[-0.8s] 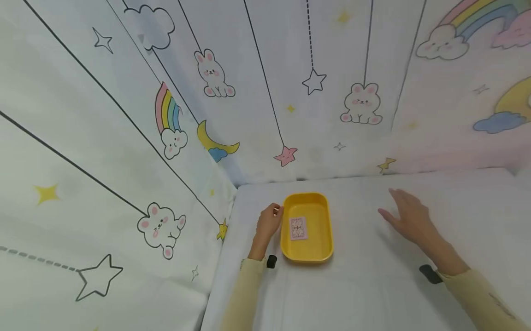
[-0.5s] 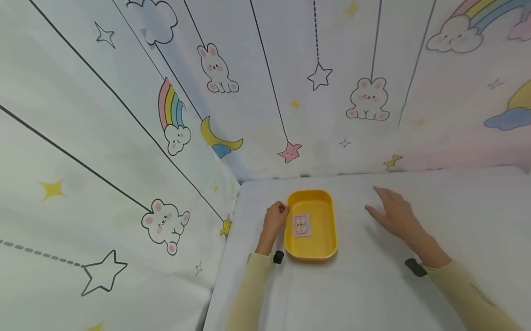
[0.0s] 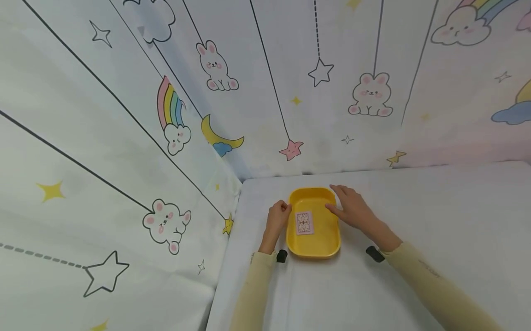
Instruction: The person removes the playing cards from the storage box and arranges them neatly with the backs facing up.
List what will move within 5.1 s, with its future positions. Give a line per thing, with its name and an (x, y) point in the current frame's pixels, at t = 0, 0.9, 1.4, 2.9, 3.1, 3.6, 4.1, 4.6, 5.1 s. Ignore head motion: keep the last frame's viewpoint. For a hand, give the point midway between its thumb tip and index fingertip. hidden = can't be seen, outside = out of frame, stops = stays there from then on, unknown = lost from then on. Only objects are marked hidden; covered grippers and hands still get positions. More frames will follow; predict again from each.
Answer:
pink-backed playing card: (304, 222) (304, 222) (303, 222) (318, 204) (326, 204) (342, 204) (355, 213) (357, 220) (358, 219)
right hand: (331, 197) (302, 213) (305, 219) (324, 196) (331, 196) (346, 195) (358, 205) (360, 212) (362, 214)

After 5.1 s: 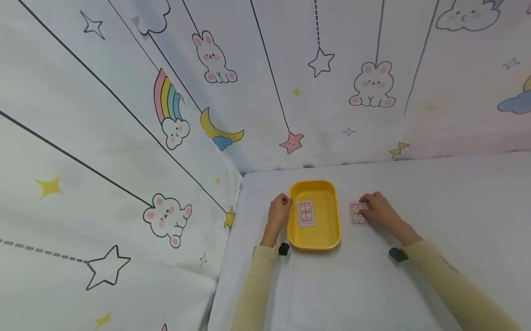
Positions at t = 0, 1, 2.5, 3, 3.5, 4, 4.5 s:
right hand: (363, 207) (359, 201) (309, 198) (302, 208) (309, 212) (309, 205) (308, 202)

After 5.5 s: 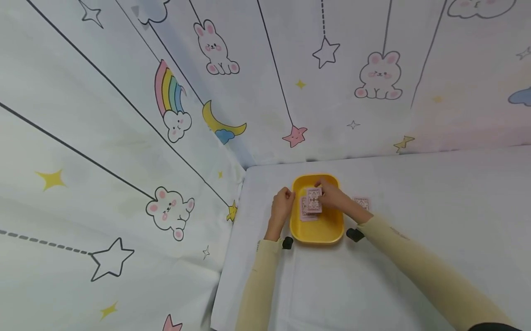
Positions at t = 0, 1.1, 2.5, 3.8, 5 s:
pink-backed playing card: (314, 200) (342, 199) (383, 209) stops
right hand: (319, 193) (348, 192) (389, 204) (382, 195) (341, 191)

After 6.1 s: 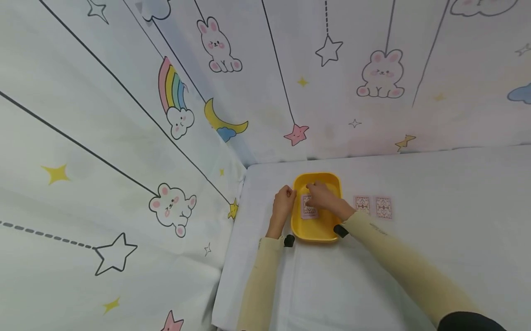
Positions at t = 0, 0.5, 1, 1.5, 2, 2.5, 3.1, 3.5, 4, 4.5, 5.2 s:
pink-backed playing card: (309, 207) (308, 207) (309, 204) (309, 201) (317, 195) (336, 195) (363, 197) (389, 201) (406, 208) stops
right hand: (309, 196) (311, 204) (313, 199) (314, 194) (321, 188) (341, 188) (370, 188) (395, 194) (413, 201) (416, 204) (413, 198)

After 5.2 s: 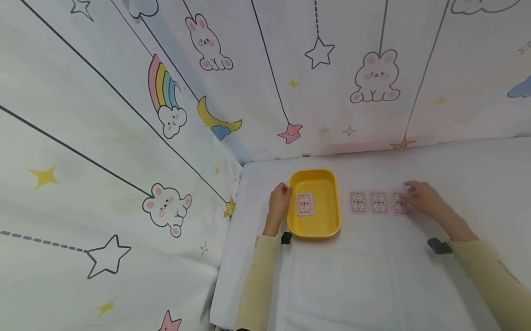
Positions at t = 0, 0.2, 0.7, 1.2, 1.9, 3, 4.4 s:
pink-backed playing card: (305, 203) (305, 203) (305, 203) (305, 203) (305, 203) (304, 201) (355, 196)
right hand: (406, 191) (398, 186) (373, 180) (332, 176) (302, 193) (305, 189) (361, 187)

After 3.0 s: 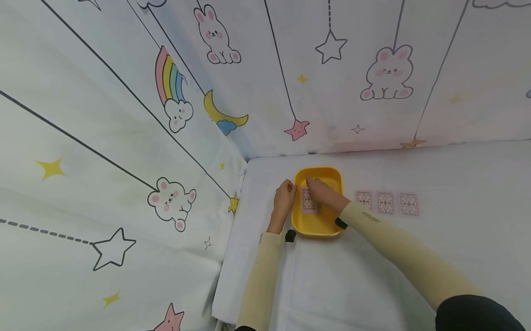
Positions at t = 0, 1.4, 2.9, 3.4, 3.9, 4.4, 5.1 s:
pink-backed playing card: (309, 200) (362, 196) (434, 206) stops
right hand: (311, 187) (368, 186) (442, 198) (437, 193) (391, 181) (342, 179) (311, 195)

